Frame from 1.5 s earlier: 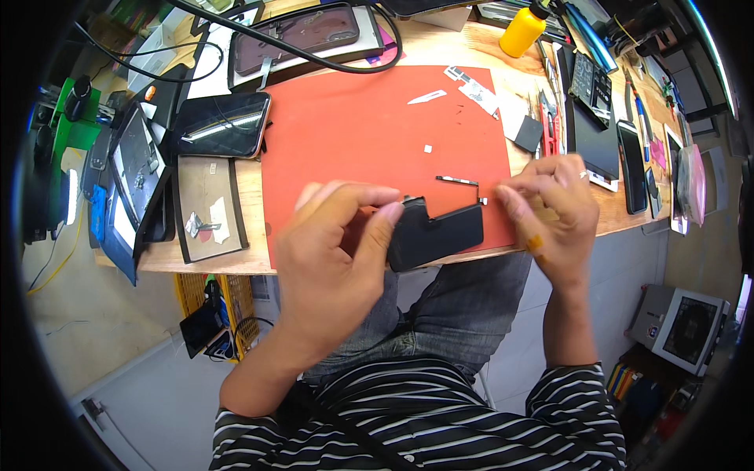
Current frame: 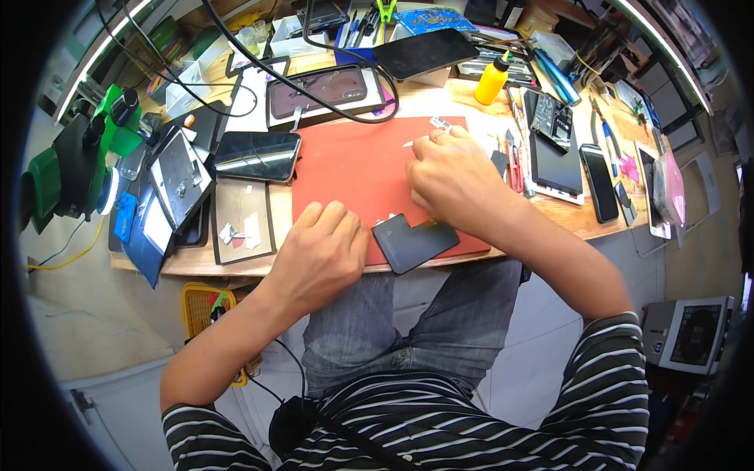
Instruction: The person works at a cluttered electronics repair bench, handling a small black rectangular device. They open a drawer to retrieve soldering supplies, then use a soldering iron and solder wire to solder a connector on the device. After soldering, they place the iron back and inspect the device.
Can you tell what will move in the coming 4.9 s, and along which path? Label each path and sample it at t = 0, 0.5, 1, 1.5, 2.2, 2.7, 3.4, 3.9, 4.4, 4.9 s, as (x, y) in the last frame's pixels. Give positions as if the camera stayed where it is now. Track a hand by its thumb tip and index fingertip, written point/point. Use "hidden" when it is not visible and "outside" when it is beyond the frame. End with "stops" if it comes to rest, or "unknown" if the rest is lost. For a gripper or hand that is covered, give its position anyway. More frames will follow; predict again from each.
battery circuit strip with flex connector: (443, 203) (443, 203) (443, 203) (443, 203) (443, 203) (443, 203) (446, 189) (407, 217) (389, 213) (395, 220)
left hand: (354, 246)/(349, 240) (378, 207)/(370, 203) (379, 192)/(375, 191) (379, 21)/(375, 18) (395, 31)/(395, 27) (381, 145)/(377, 146) (366, 223)/(367, 216) (377, 265)/(364, 228) (404, 283)/(416, 291) (402, 277)/(412, 277)
right hand: (421, 183)/(429, 182) (433, 177)/(439, 167) (425, 183)/(433, 178) (408, 28)/(415, 26) (420, 30)/(431, 34) (465, 226)/(469, 214) (474, 213)/(475, 205) (434, 235)/(427, 219) (419, 220)/(414, 207) (419, 229)/(419, 220)

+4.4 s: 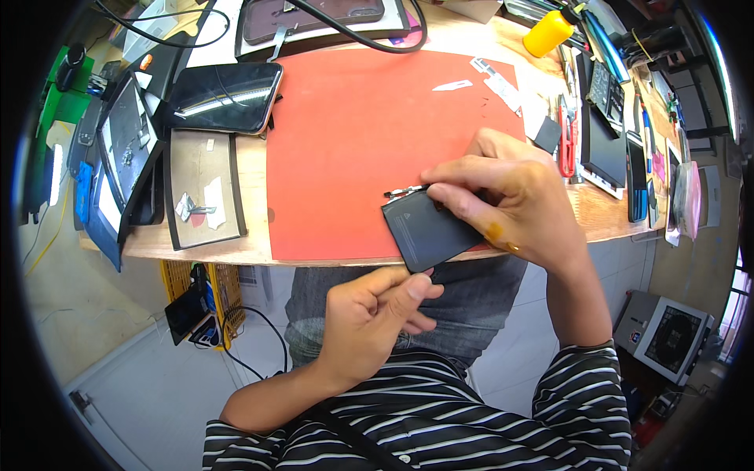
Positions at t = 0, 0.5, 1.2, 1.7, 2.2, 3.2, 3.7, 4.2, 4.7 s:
black L-shaped phone battery: (434, 231) (446, 247) (475, 317) (463, 324) (459, 323) (449, 321) stops
battery circuit strip with flex connector: (410, 190) (424, 207) (495, 278) (476, 297) (478, 309) (464, 287) stops
left hand: (417, 276)/(427, 278) (418, 273)/(427, 268) (416, 317)/(434, 304) (440, 298)/(447, 261) (436, 292)/(443, 258) (423, 272)/(443, 265) (420, 278)/(441, 267) (422, 278)/(429, 264) (427, 271)/(428, 258)
right hand: (443, 193)/(437, 175) (447, 211)/(447, 198) (500, 276)/(502, 250) (487, 282)/(491, 257) (491, 286)/(503, 229) (467, 280)/(469, 278) (462, 282)/(456, 264) (464, 283)/(458, 262) (464, 286)/(461, 255)

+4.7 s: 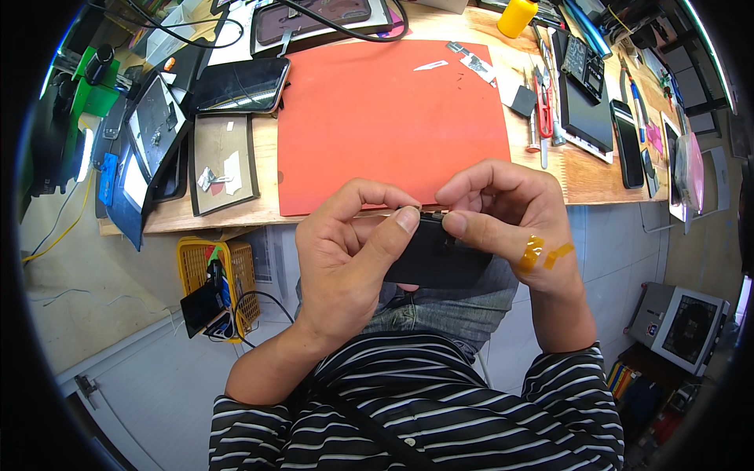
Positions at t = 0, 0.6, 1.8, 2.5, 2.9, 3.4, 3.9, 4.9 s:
black L-shaped phone battery: (434, 258) (419, 240) (305, 258) (245, 244) (281, 212) (281, 204) stops
battery circuit strip with flex connector: (434, 214) (420, 200) (436, 146) (369, 175) (340, 185) (335, 195) (325, 200) (319, 200)
left hand: (408, 210)/(412, 203) (386, 199)/(391, 189) (274, 232)/(284, 223) (260, 257)/(230, 248) (298, 236)/(289, 207) (301, 260)/(285, 201) (317, 248)/(285, 195) (321, 246)/(291, 189)
right hand: (446, 227)/(443, 200) (435, 213)/(437, 187) (456, 142)/(464, 140) (394, 158)/(402, 152) (362, 164)/(362, 155) (359, 179)/(344, 166) (344, 182)/(332, 172) (338, 179)/(325, 170)

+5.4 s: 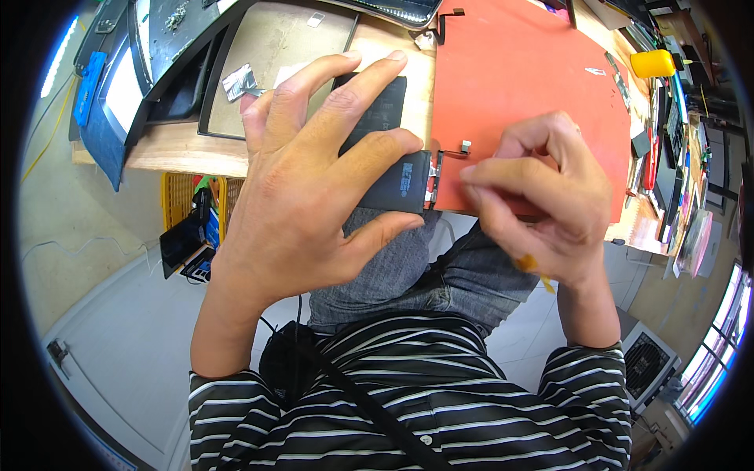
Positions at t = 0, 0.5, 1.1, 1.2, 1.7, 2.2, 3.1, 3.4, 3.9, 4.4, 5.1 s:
right hand: (485, 192)/(475, 170) (470, 212)/(454, 187) (469, 207)/(454, 181) (466, 207)/(458, 187) (464, 205)/(458, 183) (468, 203)/(459, 180) (472, 168)/(455, 141) (469, 167)/(452, 141) (470, 167)/(455, 143) (470, 168)/(455, 145) (465, 176)/(456, 151)

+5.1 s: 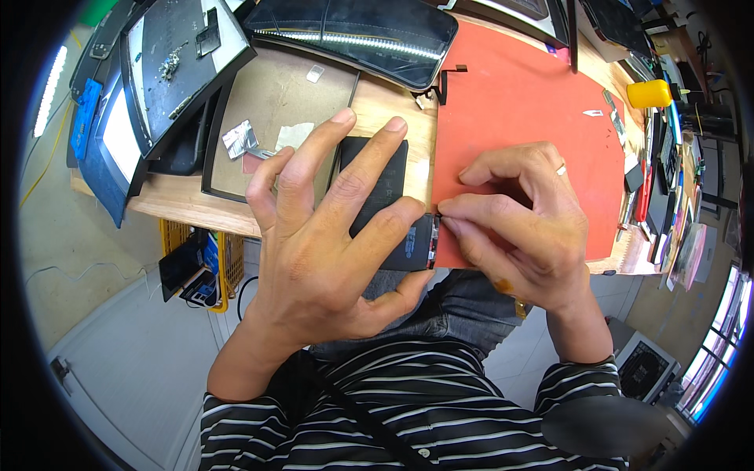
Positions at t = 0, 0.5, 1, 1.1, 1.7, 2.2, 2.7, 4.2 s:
right hand: (464, 226)/(455, 207) (466, 222)/(457, 203) (467, 222)/(459, 202) (467, 222)/(459, 202) (467, 222)/(459, 202) (467, 220)/(459, 201) (475, 223)/(467, 200) (475, 219)/(467, 196)

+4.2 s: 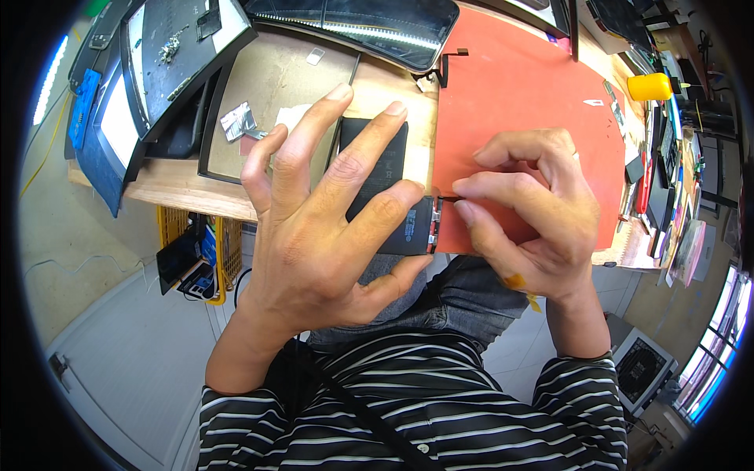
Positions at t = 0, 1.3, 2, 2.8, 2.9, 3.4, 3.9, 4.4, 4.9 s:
right hand: (476, 206)/(468, 181) (479, 242)/(453, 218) (473, 220)/(464, 186) (466, 210)/(461, 190) (467, 210)/(463, 189) (491, 203)/(486, 181) (501, 200)/(502, 179) (503, 203)/(504, 182) (519, 195)/(516, 177)

